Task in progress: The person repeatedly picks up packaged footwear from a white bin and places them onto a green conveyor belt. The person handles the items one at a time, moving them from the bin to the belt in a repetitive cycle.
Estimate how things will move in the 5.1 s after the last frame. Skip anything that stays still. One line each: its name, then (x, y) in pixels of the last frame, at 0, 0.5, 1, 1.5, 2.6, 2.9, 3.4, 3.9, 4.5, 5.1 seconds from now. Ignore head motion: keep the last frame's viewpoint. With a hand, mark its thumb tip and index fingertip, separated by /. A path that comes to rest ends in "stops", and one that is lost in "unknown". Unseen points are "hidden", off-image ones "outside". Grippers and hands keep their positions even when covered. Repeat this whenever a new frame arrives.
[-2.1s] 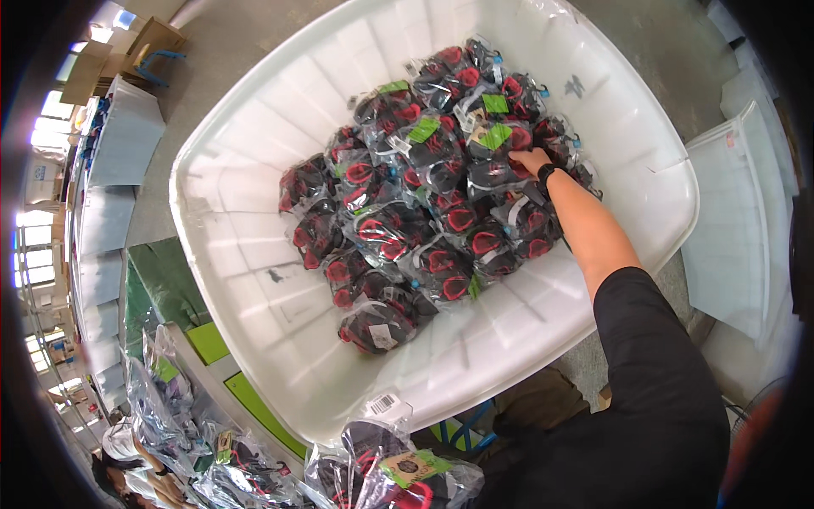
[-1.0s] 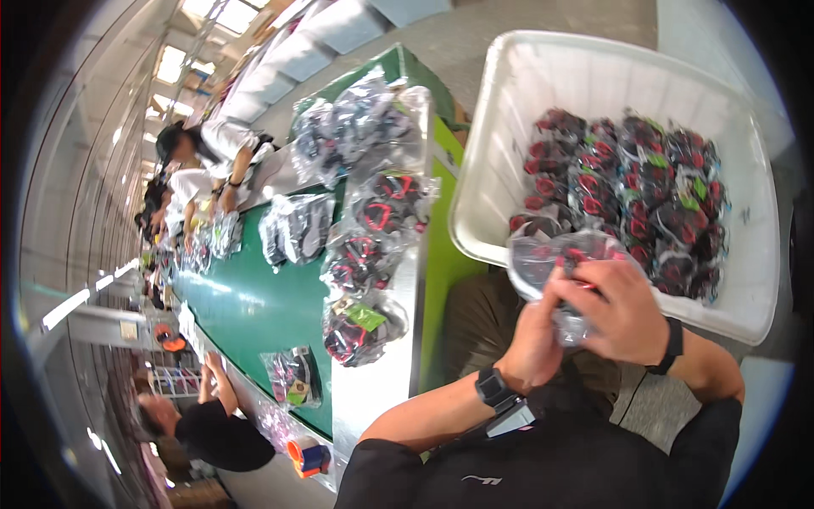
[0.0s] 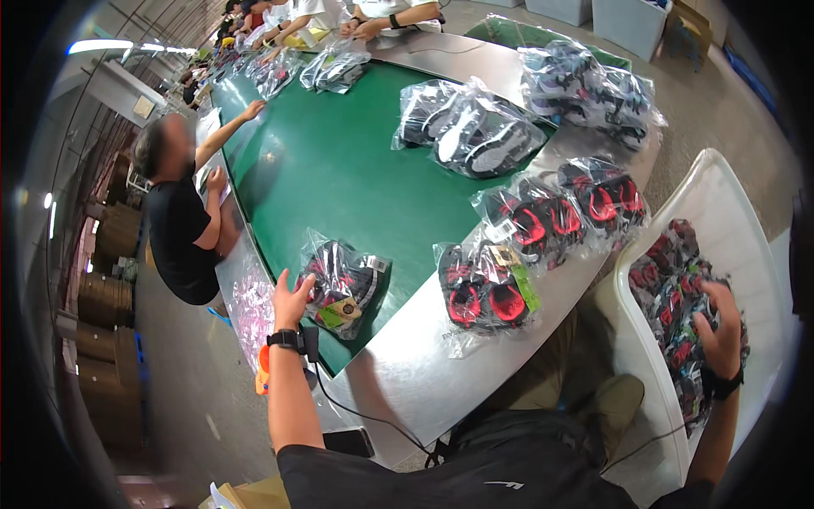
bagged black and red shoes: (341, 286) (345, 290) (367, 248) (401, 235) (561, 367) (569, 372) (621, 364) (697, 333) (682, 369) (682, 369)
bagged black and red shoes: (486, 134) (490, 137) (465, 168) (460, 198) (713, 381) (719, 381) (689, 347) stops
bagged black and red shoes: (426, 115) (426, 115) (426, 115) (426, 115) (426, 115) (426, 115) (426, 115) (426, 115) (426, 115) (474, 142)
left hand: (309, 278)/(286, 271) (322, 294)/(317, 293) (331, 256)/(350, 255) (365, 226)/(389, 225) (489, 356)/(495, 348) (505, 377)/(529, 351) (613, 383)/(615, 335) (638, 433)/(675, 391) (456, 172)/(442, 157) (459, 157)/(435, 138)
right hand: (702, 322)/(706, 293) (515, 127)/(532, 114) (492, 170)/(483, 134) (457, 179)/(478, 177) (732, 415)/(744, 405) (742, 399)/(751, 389) (689, 378)/(694, 362) (694, 378)/(729, 338) (677, 404)/(695, 384) (670, 404)/(687, 386)

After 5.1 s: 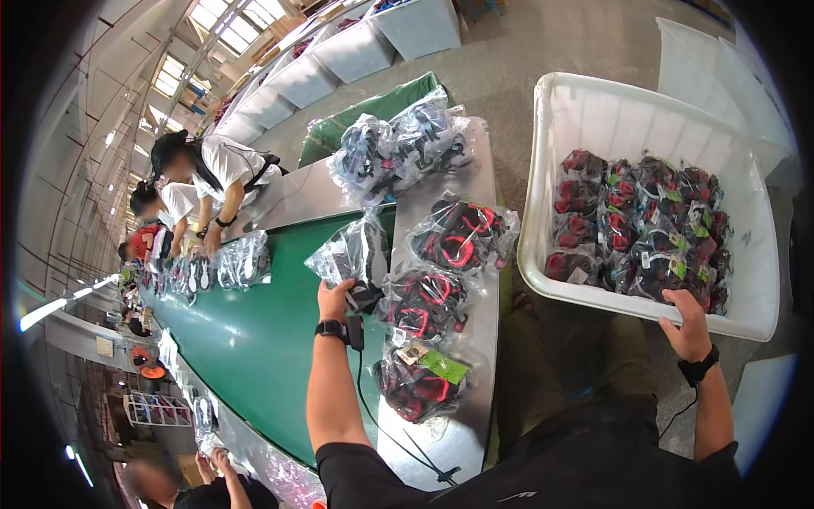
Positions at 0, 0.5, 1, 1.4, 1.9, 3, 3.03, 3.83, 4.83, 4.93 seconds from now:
bagged black and red shoes: (354, 258) (337, 332) (330, 308) (524, 341) (600, 250) (618, 257) stops
bagged black and red shoes: (422, 379) (422, 379) (422, 379) (422, 379) (422, 379) (463, 404) (465, 404) (466, 398) (454, 384) (454, 384)
bagged black and red shoes: hidden hidden hidden hidden hidden hidden hidden (331, 440) (325, 413) (324, 412)
left hand: (348, 281)/(325, 276) (312, 363)/(302, 353) (308, 320)/(300, 322) (488, 374)/(448, 334) (531, 409)/(524, 366) (436, 418)/(413, 391) (438, 419)/(415, 391) (444, 424)/(406, 393) (307, 433)/(315, 439) (309, 427)/(310, 430)
right hand: (667, 322)/(669, 296) (662, 329)/(662, 305) (633, 343)/(634, 316) (558, 416)/(542, 400) (638, 294)/(631, 260) (496, 389)/(486, 379) (500, 388)/(488, 380) (507, 377)/(490, 371) (574, 329)/(564, 315) (574, 332)/(565, 318)

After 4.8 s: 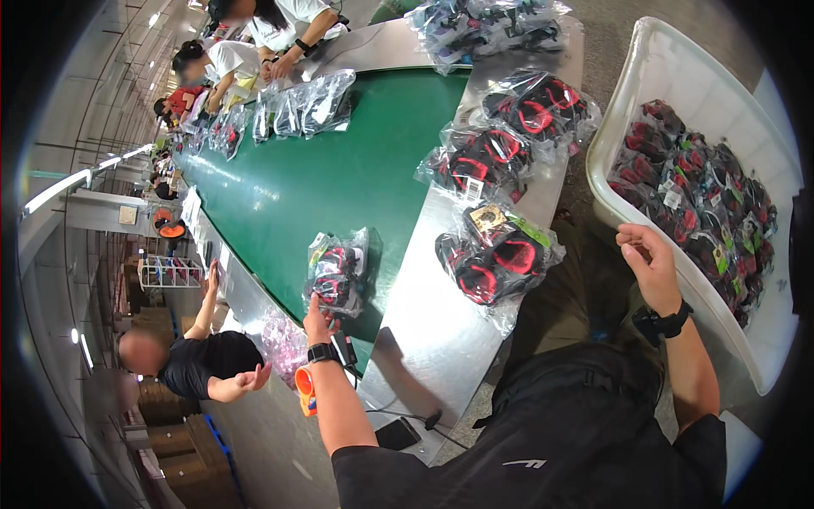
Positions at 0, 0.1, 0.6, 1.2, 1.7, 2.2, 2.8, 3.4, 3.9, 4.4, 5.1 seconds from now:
bagged black and red shoes: (478, 163) (478, 163) (478, 163) (478, 163) (478, 163) (478, 163) (478, 163) (433, 159) (426, 275) (611, 313) (785, 339)
bagged black and red shoes: (539, 109) (539, 109) (539, 109) (539, 109) (539, 109) (539, 109) (539, 109) (553, 116) (504, 225) (669, 214) hidden
bagged black and red shoes: (338, 271) (338, 270) (368, 214) (639, 229) (703, 168) (687, 183) (687, 183) (687, 183) (687, 183) hidden hidden
left hand: (313, 291)/(320, 300) (317, 284)/(317, 289) (336, 265)/(335, 245) (606, 298)/(584, 234) (448, 287)/(446, 259) (384, 181)/(377, 172) (404, 202)/(398, 196) (370, 157)/(350, 140) (383, 276)/(401, 263) (618, 149)/(613, 164) unknown
right hand: (627, 249)/(621, 230) (626, 253)/(621, 234) (616, 295)/(621, 257) (666, 290)/(669, 271) (726, 212)/(734, 174) (683, 274)/(686, 259) (674, 218)/(675, 206) (589, 108)/(576, 113) (538, 220)/(516, 211) (708, 246)/(671, 189) unknown

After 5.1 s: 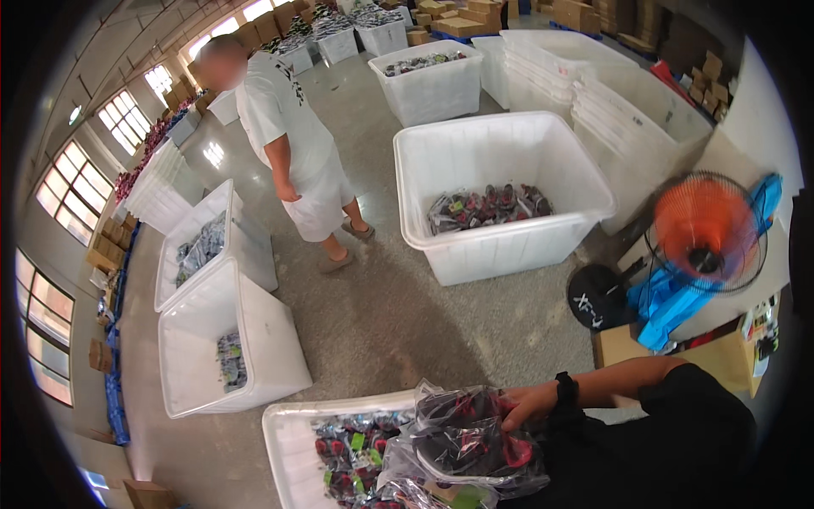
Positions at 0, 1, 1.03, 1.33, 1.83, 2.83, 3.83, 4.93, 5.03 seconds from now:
bagged black and red shoes: (432, 494) (278, 248) (276, 238) (270, 178) (289, 121) (350, 64) (370, 39) (409, 41) (409, 41)
bagged black and red shoes: (473, 435) (327, 202) (325, 196) (314, 157) (326, 113) (369, 68) (388, 51) stops
left hand: (375, 452)/(388, 436) (285, 249)/(303, 253) (281, 240)/(299, 245) (276, 188)/(291, 195) (293, 122)/(306, 129) (336, 77)/(346, 82) (353, 49)/(360, 55) (373, 54)/(374, 57) (373, 58)/(375, 61)
right hand: (504, 430)/(465, 425) (348, 195)/(337, 207) (344, 187)/(331, 200) (330, 144)/(321, 151) (335, 102)/(341, 104) (375, 59)/(377, 64) (393, 41)/(396, 44) (404, 41)/(415, 47) (400, 50)/(409, 55)

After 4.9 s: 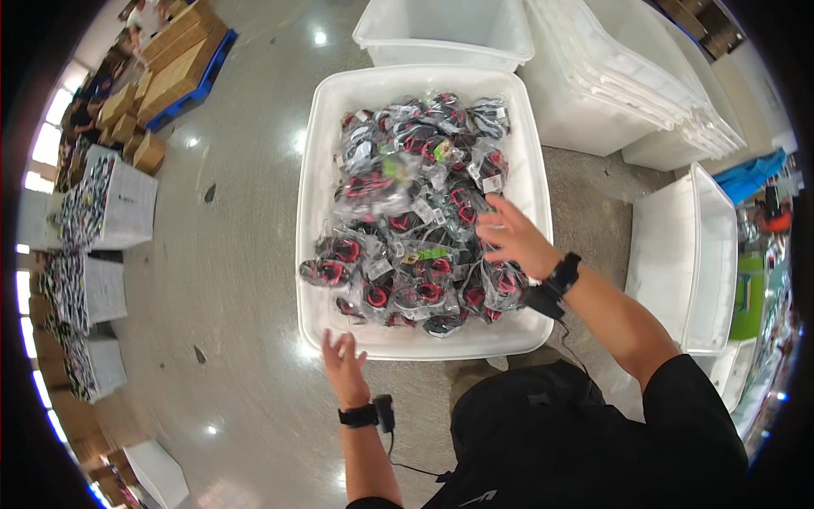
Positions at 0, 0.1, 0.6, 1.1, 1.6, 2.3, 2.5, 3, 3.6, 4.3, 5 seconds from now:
left hand: (348, 340)/(332, 332) (374, 348)/(365, 335) (493, 336)/(491, 329) (579, 319)/(570, 318) (679, 322)/(675, 320) (711, 318)/(707, 316) (715, 306)/(712, 303) (754, 285)/(752, 284) (759, 299)/(757, 298) (765, 316)/(764, 314) (763, 322)/(762, 322)
right hand: (487, 232)/(492, 205) (505, 269)/(508, 244) (594, 389)/(596, 384) (626, 428)/(619, 427) (634, 445)/(628, 446) (695, 421)/(691, 422) (717, 406)/(713, 407) (727, 369)/(722, 370) (751, 344)/(748, 345) (760, 348)/(756, 348) (761, 342)/(756, 348)

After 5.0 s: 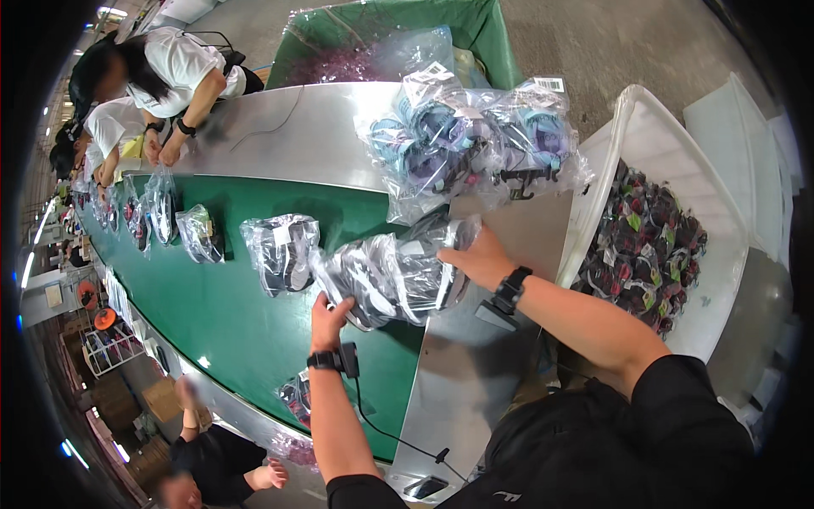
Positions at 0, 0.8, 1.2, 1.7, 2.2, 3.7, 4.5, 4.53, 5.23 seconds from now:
bagged black and red shoes: (432, 261) (518, 316) (640, 306) (678, 263) (668, 304) hidden hidden hidden hidden
bagged black and red shoes: (360, 282) (483, 377) (486, 347) (477, 349) (505, 357) (647, 362) (671, 278) (666, 278) (613, 298)
left hand: (350, 301)/(339, 290) (436, 383)/(400, 363) (429, 378)/(399, 358) (418, 379)/(394, 360) (443, 374)/(409, 348) (621, 347)/(615, 316) (493, 358)/(489, 322) (494, 360)/(490, 323) (501, 369)/(493, 326)
right hand: (439, 254)/(454, 223) (535, 327)/(526, 296) (648, 320)/(645, 290) (689, 272)/(691, 257) (678, 306)/(682, 290) (642, 357)/(653, 322) (673, 289)/(681, 268) (668, 287)/(674, 266) (624, 302)/(616, 282)

